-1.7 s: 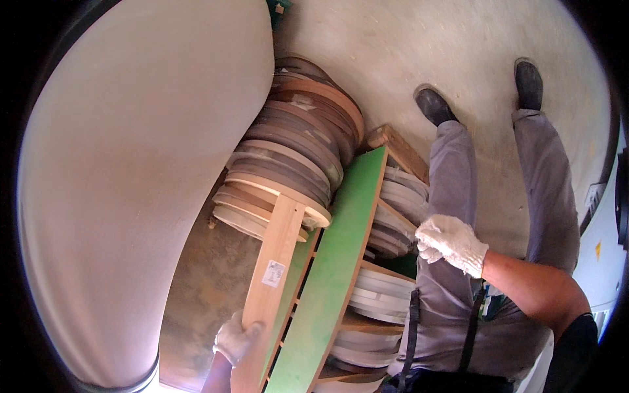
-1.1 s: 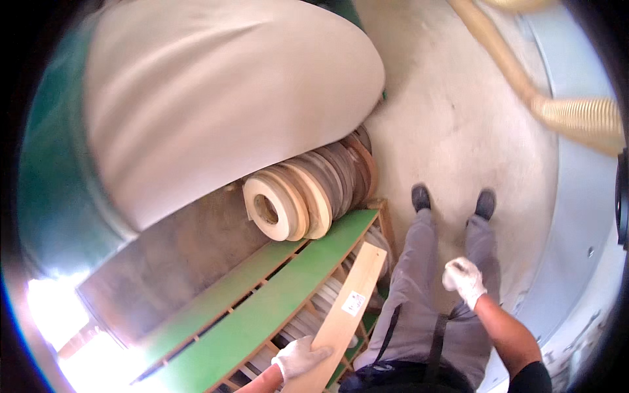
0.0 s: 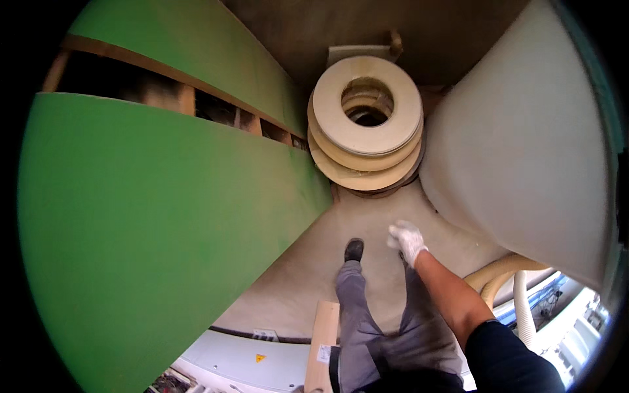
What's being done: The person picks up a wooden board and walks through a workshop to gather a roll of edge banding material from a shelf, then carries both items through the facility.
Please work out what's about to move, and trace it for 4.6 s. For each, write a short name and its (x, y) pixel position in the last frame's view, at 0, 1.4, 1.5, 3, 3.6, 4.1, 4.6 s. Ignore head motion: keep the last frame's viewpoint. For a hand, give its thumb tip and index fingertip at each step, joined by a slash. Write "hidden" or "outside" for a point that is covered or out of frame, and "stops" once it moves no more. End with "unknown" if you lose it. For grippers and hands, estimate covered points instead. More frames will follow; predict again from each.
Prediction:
long pale wooden board with label: (320, 359) (349, 349) (350, 348) (328, 357) (364, 346) (387, 371) (394, 380)
beige edge banding roll: (366, 177) (366, 177) (372, 202) (399, 240) (441, 353) (441, 382) outside
left hand: outside (355, 389)/(340, 391) (356, 388)/(340, 390) (334, 389)/(325, 385) outside/(342, 380) outside outside
right hand: (391, 228)/(393, 224) (395, 203)/(392, 199) (402, 198)/(398, 192) (431, 230)/(421, 233) (483, 307)/(437, 306) (471, 350)/(424, 338) (476, 367)/(424, 354)

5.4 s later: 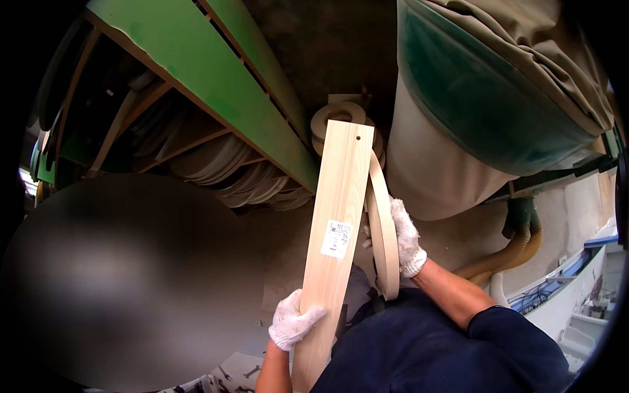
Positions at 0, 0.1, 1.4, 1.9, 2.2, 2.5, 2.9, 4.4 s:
long pale wooden board with label: (329, 260) (329, 263) (264, 329) (233, 326) (221, 320) (226, 312) (245, 315) (257, 327)
beige edge banding roll: (382, 226) (381, 224) (349, 235) (269, 246) (237, 248) (224, 264) (235, 282) (228, 280)
left hand: (324, 308)/(317, 296) (324, 310)/(318, 299) (265, 336)/(274, 334) (236, 341)/(243, 344) (222, 336)/(228, 337) (223, 328)/(234, 332) (242, 336)/(254, 338) (252, 337)/(262, 337)
right hand: (401, 200)/(370, 207) (400, 194)/(370, 205) (360, 231)/(359, 237) (273, 241)/(278, 248) (238, 245)/(248, 255) (224, 270)/(241, 264) (238, 296)/(255, 291) (233, 287)/(248, 283)

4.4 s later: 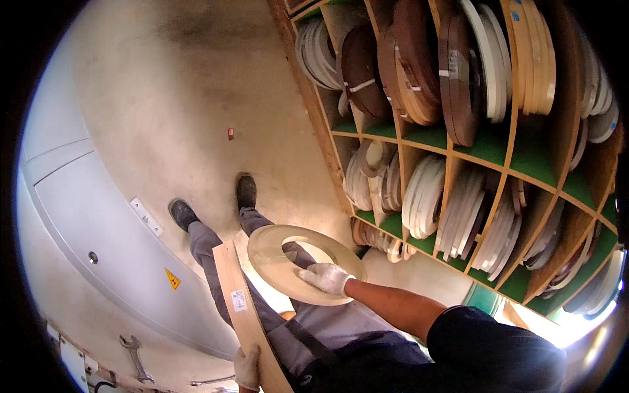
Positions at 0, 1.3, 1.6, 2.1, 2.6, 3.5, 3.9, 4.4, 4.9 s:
long pale wooden board with label: (248, 324) (205, 261) (153, 220) outside hidden hidden hidden hidden hidden
beige edge banding roll: (306, 263) (309, 260) (324, 238) (303, 189) (316, 119) outside outside outside outside
left hand: (254, 348)/(255, 345) (226, 325)/(226, 317) (168, 296)/(174, 290) unknown
right hand: (298, 275)/(305, 277) (304, 262)/(311, 252) (317, 225)/(316, 237) (302, 169)/(297, 189) (319, 98)/(300, 117) outside outside outside outside

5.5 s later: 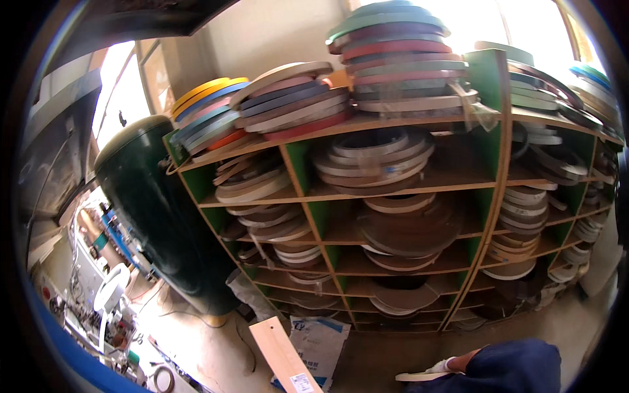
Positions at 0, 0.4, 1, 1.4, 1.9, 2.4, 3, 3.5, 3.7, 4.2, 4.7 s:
long pale wooden board with label: (290, 365) (252, 332) (210, 336) (188, 336) (165, 335) (139, 321) (116, 295) (117, 286) (118, 278) (122, 265) (121, 257)
beige edge banding roll: (421, 376) (419, 373) (405, 376) (377, 360) (310, 342) (224, 319) (138, 301) (130, 292) (130, 284) (131, 270) (129, 260)
left hand: outside outside (234, 381)/(228, 381) (204, 347)/(199, 345) (168, 343)/(166, 343) (143, 325)/(143, 326) (114, 293)/(115, 295) (114, 284)/(116, 285) (115, 275)/(117, 277) (121, 264)/(122, 264) (120, 256)/(121, 256)
right hand: (421, 368)/(432, 369) (419, 368)/(427, 372) (411, 370)/(418, 376) (365, 351)/(373, 360) (305, 332)/(309, 345) (224, 311)/(221, 320) (136, 297)/(137, 302) (128, 289)/(130, 292) (129, 282)/(130, 285) (130, 263)/(130, 268) (128, 251)/(128, 257)

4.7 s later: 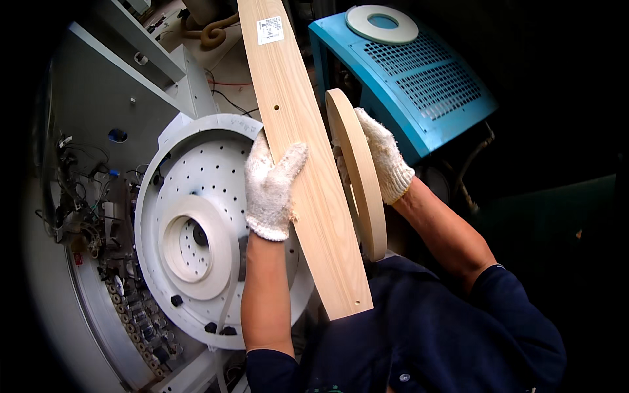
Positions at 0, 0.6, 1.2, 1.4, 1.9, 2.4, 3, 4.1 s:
long pale wooden board with label: (300, 147) (245, 66) (223, 30) (210, 18) (192, 50) (183, 28) (171, 14) (138, 30)
beige edge banding roll: (356, 175) (305, 94) (261, 51) (247, 37) (255, 27) (251, 30) (212, 7) (159, 18)
left hand: (303, 143)/(294, 123) (244, 63)/(237, 59) (226, 28)/(217, 29) (212, 20)/(206, 23) (191, 55)/(190, 58) (181, 34)/(181, 35) (171, 15)/(171, 17) (136, 31)/(142, 28)
right hand: (361, 106)/(340, 133) (272, 47)/(263, 69) (244, 28)/(229, 45) (237, 19)/(231, 34) (251, 22)/(249, 29) (250, 23)/(246, 34) (215, 1)/(212, 8) (157, 15)/(156, 18)

